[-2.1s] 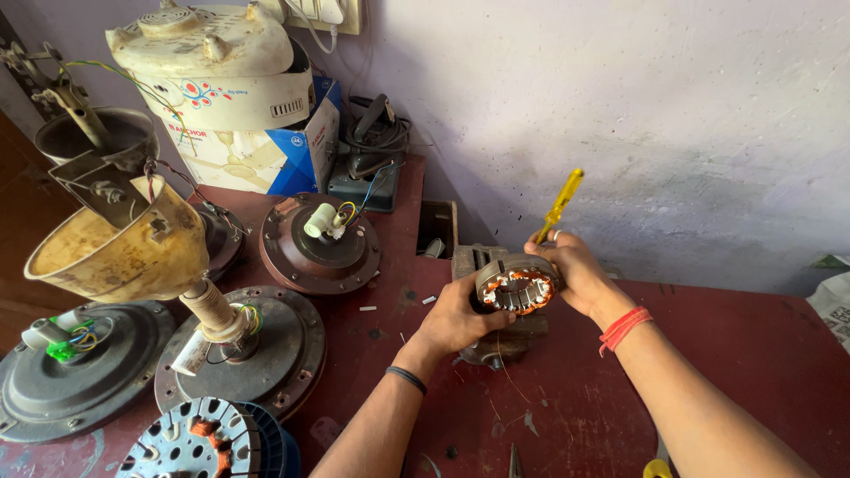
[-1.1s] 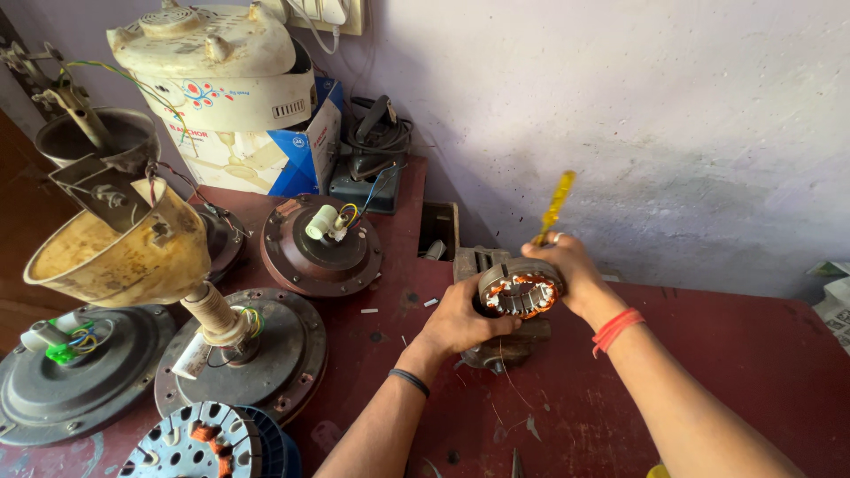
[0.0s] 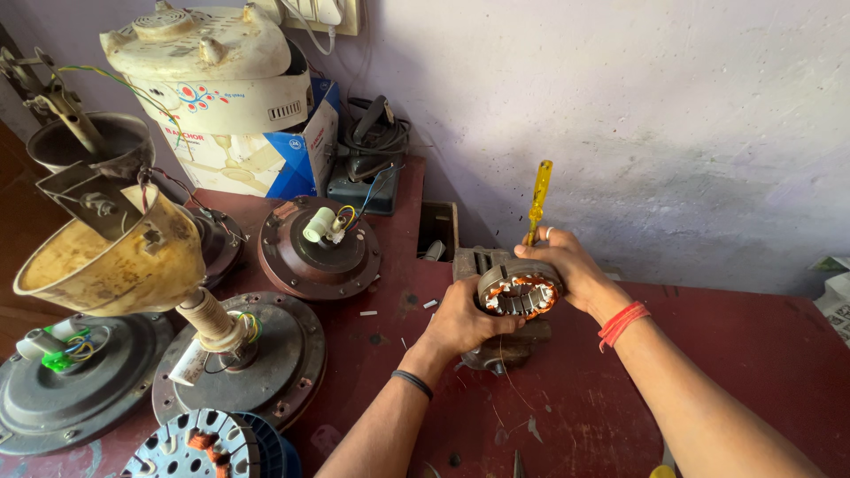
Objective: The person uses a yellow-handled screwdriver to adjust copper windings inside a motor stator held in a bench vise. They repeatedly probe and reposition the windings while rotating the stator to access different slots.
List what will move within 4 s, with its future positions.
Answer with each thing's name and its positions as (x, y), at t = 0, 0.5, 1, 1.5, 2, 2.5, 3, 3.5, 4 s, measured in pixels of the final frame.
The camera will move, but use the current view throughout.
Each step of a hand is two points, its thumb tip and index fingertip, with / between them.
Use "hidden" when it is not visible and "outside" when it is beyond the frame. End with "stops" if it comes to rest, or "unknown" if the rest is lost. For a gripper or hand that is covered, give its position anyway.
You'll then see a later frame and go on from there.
yellow-handled screwdriver: (537, 211) (532, 210) (517, 204) (495, 209) (499, 206) (627, 265) (571, 393) hidden hidden
right hand: (517, 248)/(525, 247) (515, 250)/(521, 248) (507, 256)/(513, 248) (497, 260)/(492, 244) (501, 255)/(505, 248) (598, 270)/(601, 277) (573, 396)/(583, 396) (515, 385)/(517, 386) (547, 317)/(549, 317)

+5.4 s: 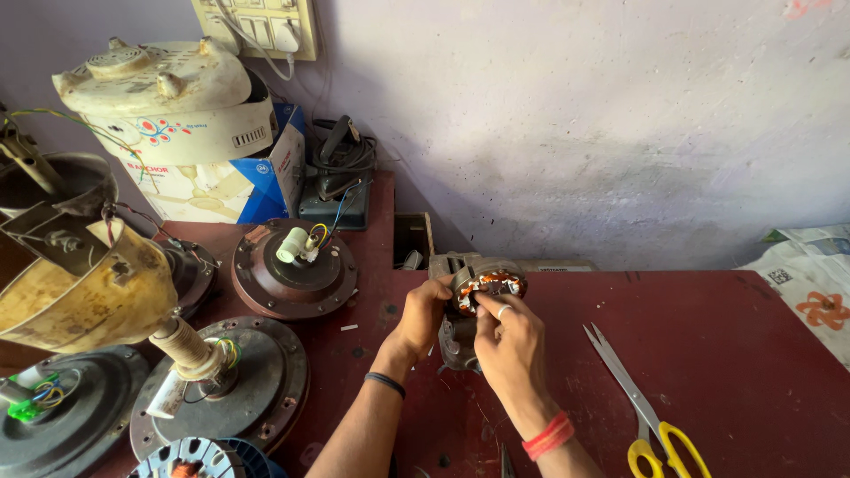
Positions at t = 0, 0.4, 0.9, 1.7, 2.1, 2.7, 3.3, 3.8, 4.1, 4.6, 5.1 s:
yellow-handled screwdriver: hidden hidden hidden (554, 412) (554, 412) (554, 412) (554, 412) (554, 412) (554, 412) (536, 381) (641, 377)
left hand: (448, 289)/(479, 289) (434, 281)/(469, 276) (440, 285)/(472, 284) (444, 287)/(468, 292) (446, 294)/(464, 285) (444, 297)/(473, 284) (488, 316)/(482, 295) (496, 321)/(482, 288) (494, 323)/(482, 290) (491, 322)/(483, 294) (490, 321)/(482, 286)
right hand: (482, 310)/(478, 294) (484, 328)/(485, 317) (493, 320)/(494, 322) (494, 315)/(491, 321) (493, 317)/(490, 326) (482, 331)/(480, 330) (482, 335)/(481, 337) (489, 350)/(486, 352) (478, 377)/(486, 373) (554, 435)/(560, 427) (548, 349)/(554, 343)

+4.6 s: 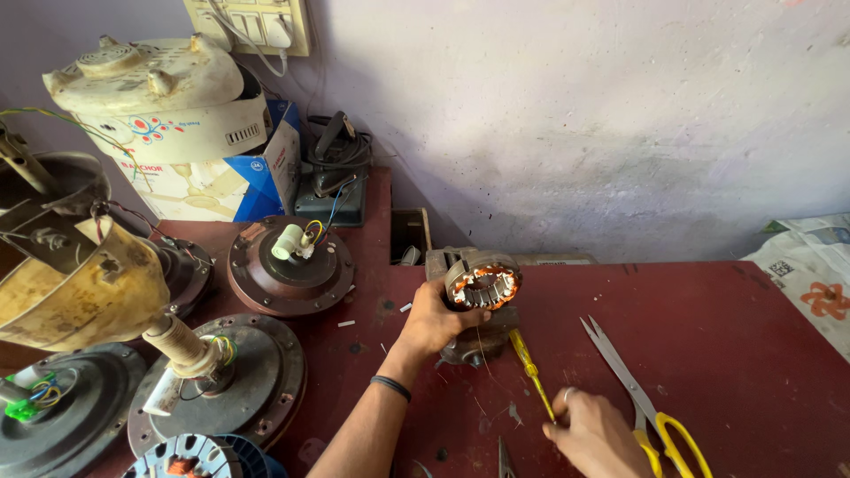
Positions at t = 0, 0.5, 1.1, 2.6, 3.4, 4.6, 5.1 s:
yellow-handled screwdriver: (534, 376) (637, 370) (586, 314) (563, 385) (609, 372) (513, 371) (513, 371)
left hand: (487, 318)/(479, 290) (486, 317)/(479, 282) (485, 316)/(479, 287) (490, 312)/(482, 284) (491, 319)/(486, 294) (470, 298)/(442, 267) (467, 306)/(467, 283)
right hand: (552, 430)/(558, 421) (544, 344)/(550, 338) (509, 300)/(516, 305) (508, 329)/(511, 320) (557, 308)/(562, 306) (507, 301)/(508, 292) (481, 348)/(466, 334)

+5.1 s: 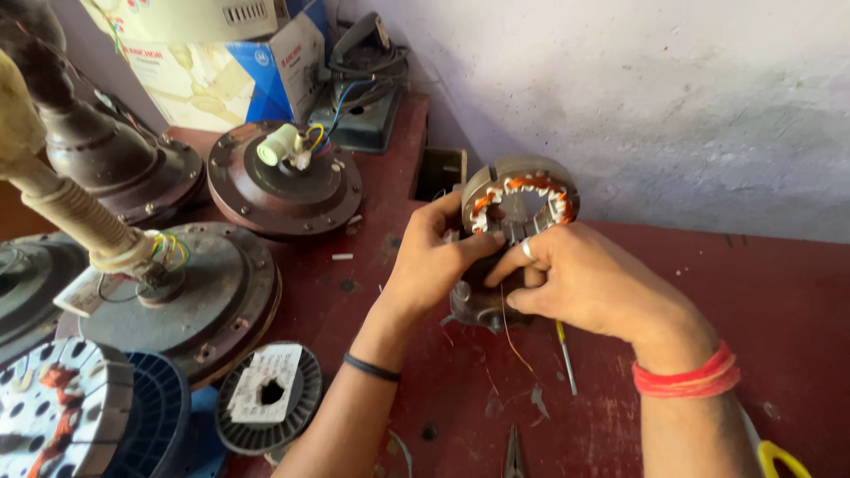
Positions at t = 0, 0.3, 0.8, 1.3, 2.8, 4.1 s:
left hand: (495, 240)/(500, 210) (503, 255)/(504, 213) (509, 258)/(498, 198) (501, 252)/(485, 188) (511, 267)/(509, 305) (454, 236)/(486, 234)
right hand: (508, 302)/(488, 281) (505, 305)/(507, 294) (526, 328)/(524, 317) (553, 277)/(543, 257) (517, 248)/(520, 258) (500, 255)/(500, 250)

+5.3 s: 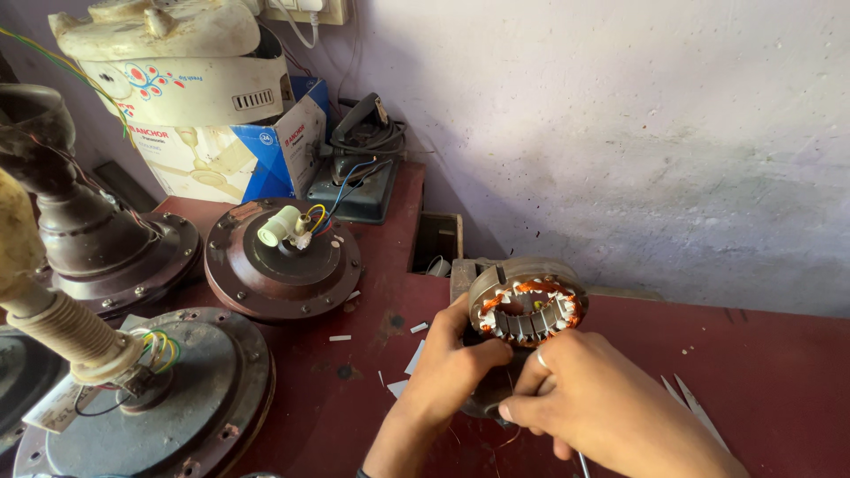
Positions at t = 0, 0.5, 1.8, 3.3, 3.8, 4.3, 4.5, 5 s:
left hand: (502, 351)/(514, 301) (529, 360)/(526, 304) (522, 351)/(515, 303) (521, 353)/(516, 301) (520, 361)/(463, 307) (506, 398)/(467, 400) (516, 404)/(493, 432) (526, 384)/(511, 401)
right hand: (513, 414)/(534, 419) (521, 407)/(560, 427) (535, 345)/(525, 311) (579, 380)/(605, 380) (582, 383)/(607, 396) (580, 375)/(606, 394) (566, 379)/(595, 401) (576, 355)/(589, 331)

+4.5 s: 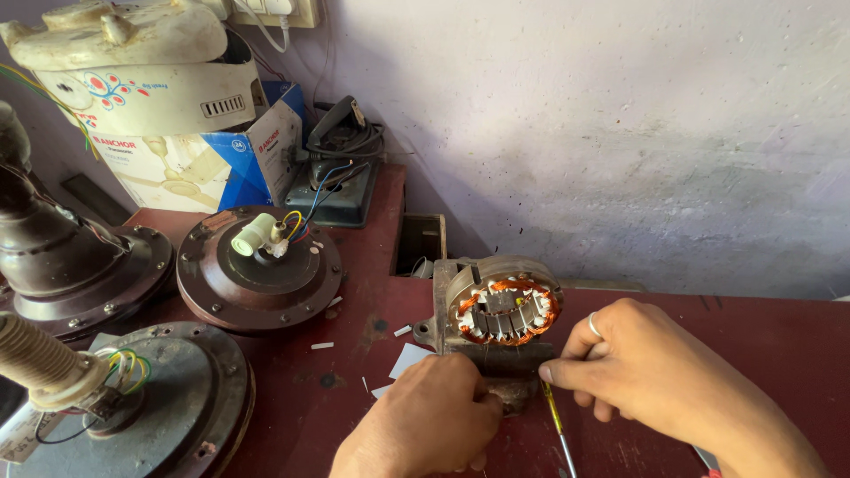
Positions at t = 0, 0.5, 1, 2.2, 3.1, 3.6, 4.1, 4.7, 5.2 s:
left hand: (496, 400)/(475, 429) (506, 380)/(492, 398) (515, 374)/(485, 388) (518, 405)/(503, 374) (513, 378)/(482, 396) (511, 383)/(469, 380) (519, 389)/(479, 402) (475, 358)/(418, 305) (478, 378)/(436, 377)
right hand: (545, 373)/(574, 393) (555, 348)/(568, 323) (514, 358)/(500, 309) (511, 355)/(498, 308) (511, 349)/(498, 300) (504, 350)/(490, 305) (510, 349)/(495, 300) stops

